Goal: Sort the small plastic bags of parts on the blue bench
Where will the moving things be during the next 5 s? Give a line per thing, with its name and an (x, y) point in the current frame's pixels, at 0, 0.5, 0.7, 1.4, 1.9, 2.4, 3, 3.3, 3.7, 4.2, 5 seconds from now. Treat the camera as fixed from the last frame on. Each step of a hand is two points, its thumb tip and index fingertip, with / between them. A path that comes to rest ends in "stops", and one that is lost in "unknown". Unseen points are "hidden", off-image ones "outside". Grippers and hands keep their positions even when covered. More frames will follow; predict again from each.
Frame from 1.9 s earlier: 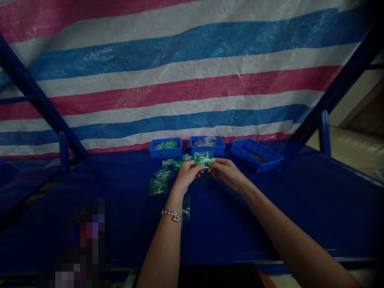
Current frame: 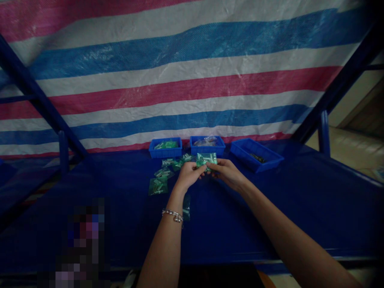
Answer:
small plastic bag of green parts: (206, 162) (206, 164) (205, 164) (202, 165) (201, 165) (202, 167) (198, 164) (198, 164) (198, 164) (198, 164) (200, 167)
left hand: (207, 166)/(205, 173) (205, 162)/(203, 170) (203, 161)/(201, 169) (202, 161)/(200, 169) (201, 161)/(197, 170) (202, 159)/(201, 167) (195, 157)/(196, 162) (195, 155)/(196, 163) (196, 156)/(197, 161) (196, 157)/(197, 161) (200, 159)/(200, 165)

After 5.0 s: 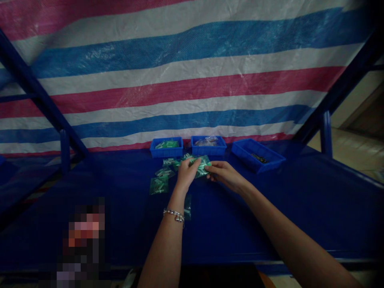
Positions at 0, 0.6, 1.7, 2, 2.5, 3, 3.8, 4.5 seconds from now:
small plastic bag of green parts: (202, 166) (204, 163) (202, 162) (203, 162) (204, 161) stops
right hand: (204, 168)/(206, 172) (207, 165)/(205, 167) (206, 166)/(204, 170) (206, 166)/(204, 170) (207, 165)/(206, 166) (207, 165)/(206, 168) (208, 163)/(206, 163) (208, 163)/(208, 165)

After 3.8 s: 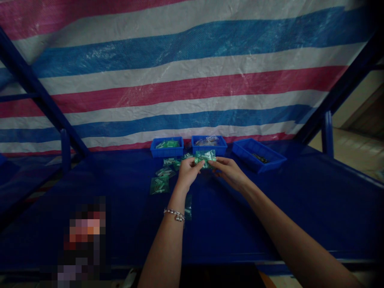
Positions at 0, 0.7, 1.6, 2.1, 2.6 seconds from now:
left hand: (206, 161)/(203, 166) (206, 162)/(205, 166) (196, 154)/(205, 169) (202, 163)/(201, 164) (202, 162)/(200, 164)
right hand: (209, 163)/(207, 162) (209, 163)/(209, 165) (208, 164)/(208, 162) (211, 168)/(205, 159) (214, 155)/(208, 158)

